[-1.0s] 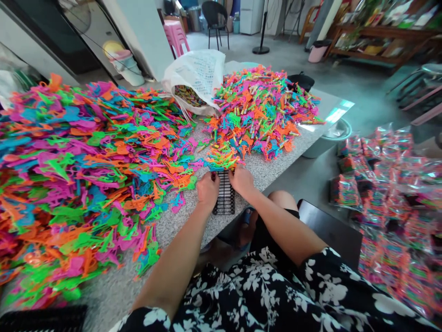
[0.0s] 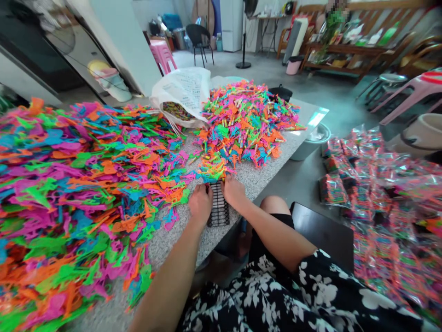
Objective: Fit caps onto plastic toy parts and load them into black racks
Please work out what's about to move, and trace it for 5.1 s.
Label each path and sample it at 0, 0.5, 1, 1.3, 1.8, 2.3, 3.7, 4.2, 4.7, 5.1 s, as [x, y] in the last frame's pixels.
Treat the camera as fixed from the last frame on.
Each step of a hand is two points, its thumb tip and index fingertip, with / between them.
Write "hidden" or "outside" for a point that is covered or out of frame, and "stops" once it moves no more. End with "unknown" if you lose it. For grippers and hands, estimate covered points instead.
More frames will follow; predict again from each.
pink toy gun: hidden hidden [251, 168] [246, 170] [257, 173] hidden [222, 181] stops
pink toy gun: hidden hidden hidden hidden hidden [177, 221] [201, 188] [200, 190] [206, 187] [208, 185]
left hand: [209, 188]/[208, 189] [207, 168]/[208, 161] [200, 169]/[197, 168] [192, 183]/[186, 181] [192, 212]/[191, 214] [185, 209]/[189, 208] [210, 194]/[205, 191] [209, 191]/[207, 193] stops
right hand: [224, 183]/[226, 182] [232, 172]/[233, 173] [256, 169]/[258, 172] [240, 173]/[250, 176] [254, 184]/[258, 182] unknown

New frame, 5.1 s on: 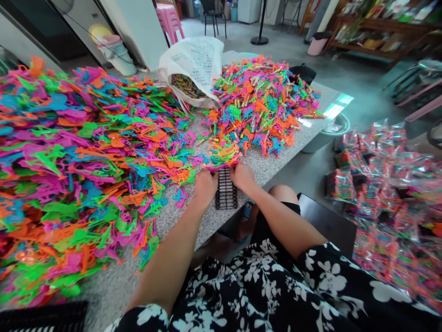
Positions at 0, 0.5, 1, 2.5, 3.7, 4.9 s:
orange toy gun: hidden hidden hidden hidden [241, 140] [230, 163]
left hand: [217, 173]/[215, 174] [216, 170]/[213, 169] [217, 170]/[215, 173] [217, 149]/[225, 143] [213, 180]/[212, 175] [208, 177]/[206, 176]
right hand: [232, 168]/[237, 167] [231, 168]/[236, 166] [231, 167]/[236, 167] [244, 150]/[236, 145] [242, 149]/[236, 149] [229, 169]/[230, 165]

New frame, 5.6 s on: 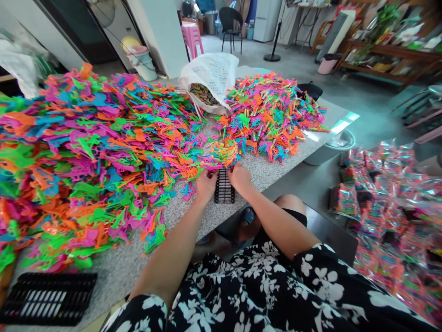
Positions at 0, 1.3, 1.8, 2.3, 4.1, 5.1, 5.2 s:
black slotted rack: [224, 183] [225, 181] [226, 180] [227, 179] [224, 192] stops
blue toy gun: hidden hidden hidden hidden [242, 159] [198, 181] [204, 186]
blue toy gun: hidden hidden hidden hidden [257, 159] [259, 185] [256, 183]
left hand: [216, 172]/[216, 172] [219, 171]/[217, 173] [220, 171]/[213, 164] [217, 163]/[217, 163] [234, 154]/[239, 156] [211, 188]/[213, 190] [216, 189]/[216, 191]
right hand: [232, 169]/[236, 166] [231, 168]/[237, 166] [231, 168]/[236, 166] [232, 168]/[236, 167] [263, 162]/[264, 168] [248, 186]/[244, 190] [244, 188]/[241, 191]

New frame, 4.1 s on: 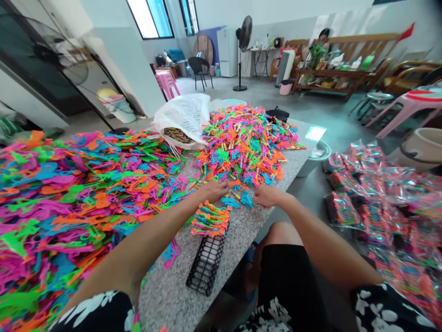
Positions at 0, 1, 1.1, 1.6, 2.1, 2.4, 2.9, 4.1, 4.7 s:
black slotted rack: [208, 255] [208, 255] [208, 255] [221, 259] [224, 261] [225, 261] [224, 258] [223, 251] [223, 251]
blue toy gun: [230, 200] [179, 253] [188, 256] [189, 254] [201, 244] [198, 246] [214, 241] stops
blue toy gun: [246, 198] [254, 237] [250, 237] [232, 231] [230, 233] [232, 234] [230, 235] [226, 232] [226, 232]
left hand: [221, 195]/[227, 194] [200, 250]/[202, 250] [206, 251]/[207, 250] [209, 248]/[207, 247] [214, 241]/[208, 243] [213, 242]/[209, 243] [216, 240]/[212, 241] [208, 187]/[210, 178] [202, 173]/[201, 178]
right hand: [253, 199]/[256, 205] [243, 234]/[240, 239] [239, 237]/[237, 241] [234, 233]/[236, 228] [233, 232]/[237, 226] [234, 232]/[237, 226] [232, 233]/[236, 228] [241, 199]/[243, 197] [237, 198]/[235, 190]

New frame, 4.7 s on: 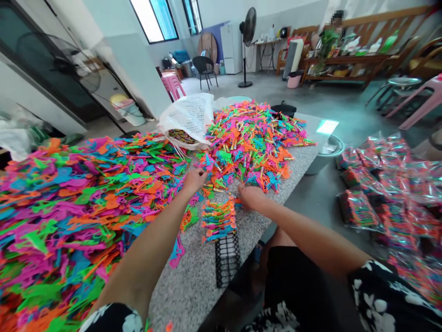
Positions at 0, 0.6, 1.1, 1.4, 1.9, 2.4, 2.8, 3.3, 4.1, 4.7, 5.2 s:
orange toy gun: hidden [178, 227] [166, 253] [183, 246] [167, 261] [203, 256] [205, 249] [204, 247] [219, 245] [220, 242] [215, 245]
orange toy gun: [237, 200] [250, 203] [260, 200] [252, 217] [259, 214] [252, 234] [239, 237] [232, 236] [233, 237] [233, 235] [228, 237]
left hand: [207, 173]/[206, 177] [181, 217]/[181, 217] [178, 244]/[176, 242] [197, 244]/[187, 252] [176, 259]/[172, 260] [215, 252]/[213, 248] [218, 248]/[216, 242] [216, 247]/[214, 242] [221, 245]/[218, 243] [220, 247]/[217, 244] [193, 208]/[201, 202]
right hand: [242, 198]/[240, 190] [251, 198]/[247, 195] [267, 205]/[265, 201] [259, 224]/[261, 220] [261, 221]/[262, 225] [244, 239]/[242, 236] [241, 237]/[241, 234] [236, 234]/[241, 229] [236, 233]/[241, 229] [237, 235]/[240, 231] [227, 172]/[221, 168]

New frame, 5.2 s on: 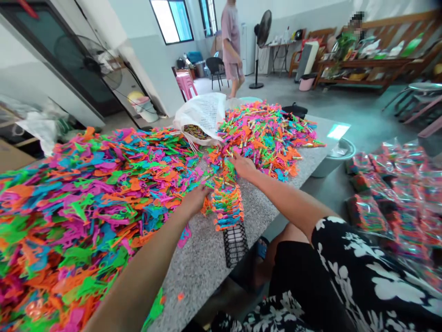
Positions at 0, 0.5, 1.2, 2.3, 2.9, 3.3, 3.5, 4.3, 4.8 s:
green toy gun: [230, 164] [247, 153] [258, 208] [282, 210] [261, 219] [257, 223] [245, 218] stops
orange and green toy gun: hidden hidden hidden [191, 217] [201, 245] [205, 241] [205, 239] [186, 256] [216, 233]
left hand: [204, 195]/[211, 191] [194, 202]/[198, 203] [210, 197]/[213, 191] [192, 207]/[189, 197] [199, 261]/[196, 247] [200, 255]/[202, 249] [198, 257]/[200, 253] [205, 262]/[200, 263] [229, 234]/[223, 235]
right hand: [237, 165]/[231, 161] [248, 164]/[249, 168] [258, 219]/[257, 219] [260, 219]/[265, 223] [254, 228]/[254, 231] [247, 228]/[246, 229] [246, 225]/[248, 223] stops

